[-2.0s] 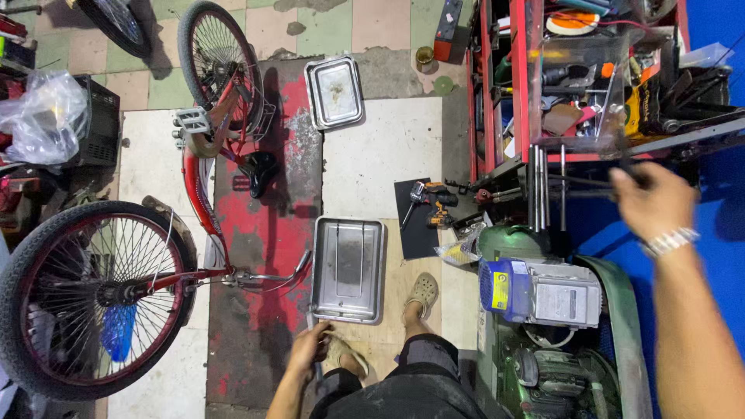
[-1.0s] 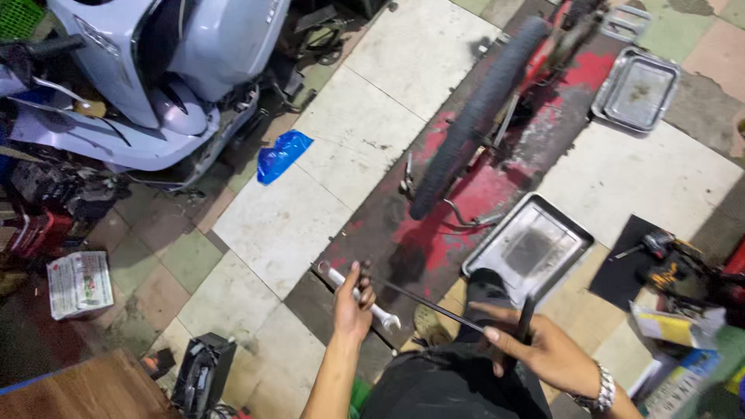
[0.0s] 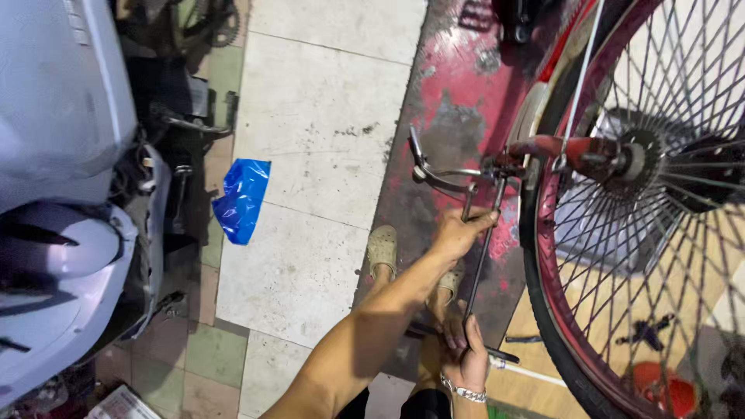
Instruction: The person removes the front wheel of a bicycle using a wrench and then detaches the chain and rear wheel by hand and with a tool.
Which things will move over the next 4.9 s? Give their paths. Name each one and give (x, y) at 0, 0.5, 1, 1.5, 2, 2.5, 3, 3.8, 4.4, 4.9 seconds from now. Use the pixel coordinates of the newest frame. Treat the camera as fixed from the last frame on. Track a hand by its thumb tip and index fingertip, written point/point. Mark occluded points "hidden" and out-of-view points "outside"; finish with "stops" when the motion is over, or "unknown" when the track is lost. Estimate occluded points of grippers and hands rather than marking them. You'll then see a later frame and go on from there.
black T-handle socket wrench: (480, 268) (477, 257) (478, 253) (476, 253) (481, 261) (485, 262) (484, 311) (490, 323) (489, 315) (525, 323)
silver combination wrench: (467, 207) (466, 206) (469, 207) (467, 207) (483, 215) (480, 210) (467, 295) (478, 224) (483, 222) (647, 263)
bicycle front wheel with red rim: (675, 175) (675, 175) (675, 175) (675, 175) (675, 175) (675, 175) (675, 175) (726, 181) (738, 178) outside
left hand: (494, 216)/(493, 214) (492, 211)/(489, 209) (492, 210)/(487, 209) (498, 226)/(483, 220) (494, 223)/(496, 225) (498, 223)/(491, 220) (491, 309)/(481, 310) (520, 232)/(517, 277) (522, 226)/(515, 270) (617, 197)/(599, 220)
right hand: (474, 318)/(461, 304) (470, 306)/(459, 314) (455, 305)/(451, 315) (441, 323)/(470, 298) (469, 286)/(473, 291) (463, 286)/(488, 298) (462, 371)/(466, 372) outside outside outside

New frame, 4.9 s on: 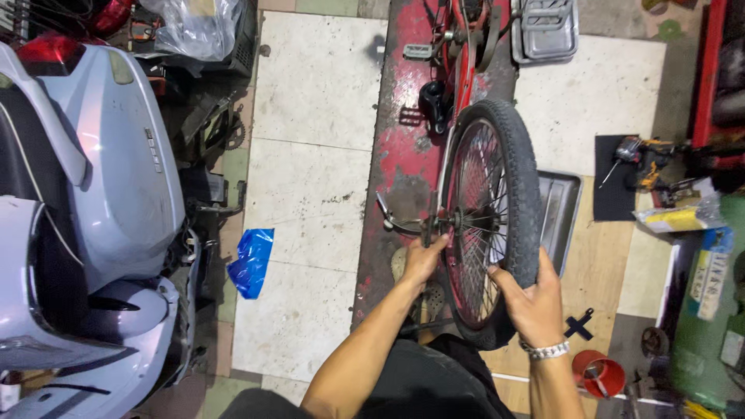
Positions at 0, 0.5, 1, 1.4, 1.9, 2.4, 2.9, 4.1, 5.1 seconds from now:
black T-handle socket wrench: (421, 291) (475, 284) (512, 278) (515, 271) (529, 277) (498, 370) hidden (283, 242) (353, 271)
silver combination wrench: (435, 256) (488, 262) (529, 263) (523, 256) (536, 265) (487, 371) outside (292, 237) (361, 265)
bicycle front wheel with red rim: (491, 221) (484, 227) (499, 218) (507, 212) (518, 209) (502, 252) (396, 322) (305, 198) (306, 209)
left hand: (444, 236)/(443, 245) (541, 281)/(498, 256) (550, 276)/(505, 247) (547, 269)/(515, 245) (558, 273)/(527, 249) (524, 357)/(488, 319) outside/(298, 410) (311, 235)/(310, 230) (369, 268)/(366, 274)
right hand: (491, 271)/(506, 248) (529, 290)/(522, 269) (476, 257)/(470, 255) (481, 227)/(487, 204) (475, 228)/(470, 210) (478, 225)/(485, 209) (458, 302)/(461, 296) (359, 319)/(358, 313) (346, 308)/(355, 294)

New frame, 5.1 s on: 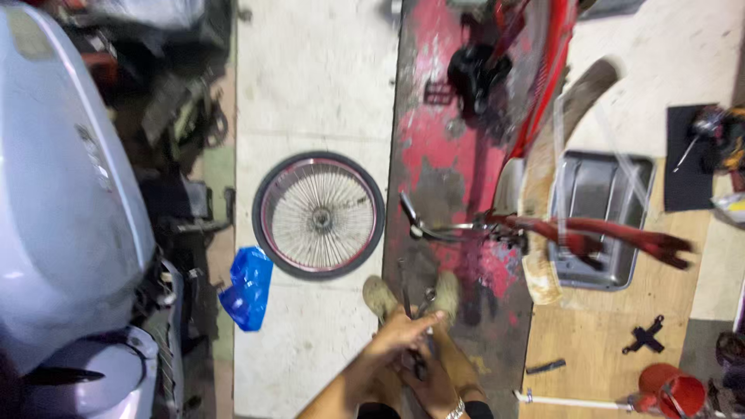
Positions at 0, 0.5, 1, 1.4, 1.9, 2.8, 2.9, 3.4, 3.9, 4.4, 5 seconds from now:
black T-handle socket wrench: (409, 314) (586, 386) outside outside outside outside outside outside outside outside outside
silver combination wrench: (424, 308) (617, 404) outside outside outside outside outside outside outside outside outside
left hand: (438, 314)/(433, 321) outside outside outside outside outside outside outside outside outside outside
right hand: (403, 368)/(411, 344) (572, 417)/(554, 394) outside outside outside outside outside outside outside outside outside

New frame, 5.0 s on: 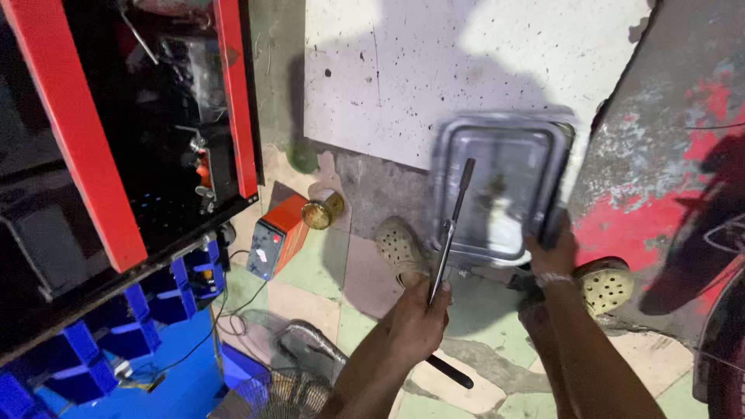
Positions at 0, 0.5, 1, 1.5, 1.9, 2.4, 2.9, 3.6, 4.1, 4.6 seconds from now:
black T-handle socket wrench: (448, 250) (407, 165) (429, 21) (442, 97) (466, 241) (486, 312) (541, 210) (470, 138) stops
silver combination wrench: (442, 262) (401, 179) (425, 42) (437, 122) (460, 251) (476, 328) (528, 219) outside (724, 382) (613, 391)
stack of small steel trays: (501, 189) (353, 104) stops
large deep steel tray: outside outside outside outside (591, 147) (600, 220) stops
left hand: (450, 276)/(448, 298) (408, 198)/(413, 213) (440, 59)/(447, 85) (454, 138)/(457, 158) (474, 269)/(471, 285) (486, 352)/(487, 358) (526, 236)/(521, 222) outside (724, 404)/(699, 373) (637, 412)/(610, 403)
right hand: (527, 234)/(556, 209) (445, 136)/(464, 119) outside (618, 25)/(604, 26) (562, 263)/(547, 258) (554, 318)/(547, 311) (542, 384)/(534, 360) outside outside unknown

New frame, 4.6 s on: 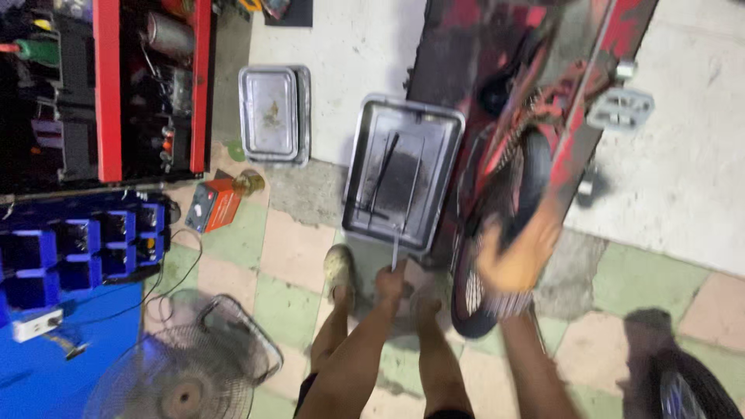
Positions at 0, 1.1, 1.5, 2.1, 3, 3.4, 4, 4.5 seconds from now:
silver combination wrench: (395, 254) (294, 168) (260, 183) (279, 134) outside hidden hidden hidden
large deep steel tray: (402, 175) (343, 153) (321, 152) (212, 114) hidden hidden hidden hidden
left hand: (401, 258)/(398, 267) (297, 174)/(290, 178) (265, 187)/(263, 188) (272, 145)/(272, 145) outside unknown
right hand: (493, 226)/(547, 199) (374, 190)/(385, 178) (357, 212)/(361, 208) (251, 140)/(260, 138) outside unknown

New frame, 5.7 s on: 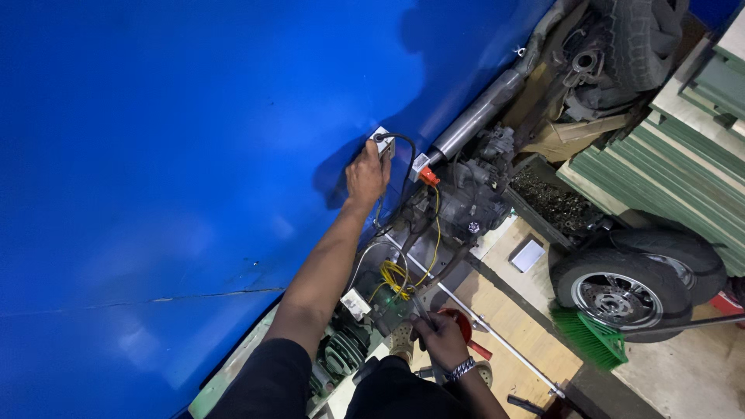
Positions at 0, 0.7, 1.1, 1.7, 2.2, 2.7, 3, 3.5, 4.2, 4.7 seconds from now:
silver combination wrench: (425, 314) (427, 315) (430, 317) (429, 315) (428, 315) (429, 316) (429, 316) (430, 317) (432, 322) (494, 372)
left hand: (387, 153)/(374, 149) (387, 153)/(374, 149) (387, 154)/(374, 150) (387, 155)/(374, 149) (388, 156)/(374, 146) (388, 156)/(373, 144) (387, 155)/(373, 146) (387, 153)/(374, 145) (386, 156)/(373, 146) (459, 281)/(461, 273)
right hand: (413, 318)/(411, 330) (415, 320)/(414, 333) (418, 320)/(420, 339) (418, 320)/(421, 338) (418, 321)/(421, 338) (419, 321)/(422, 341) (419, 321)/(422, 341) (420, 321)/(421, 341) (420, 324)/(418, 338) (483, 376)/(475, 383)

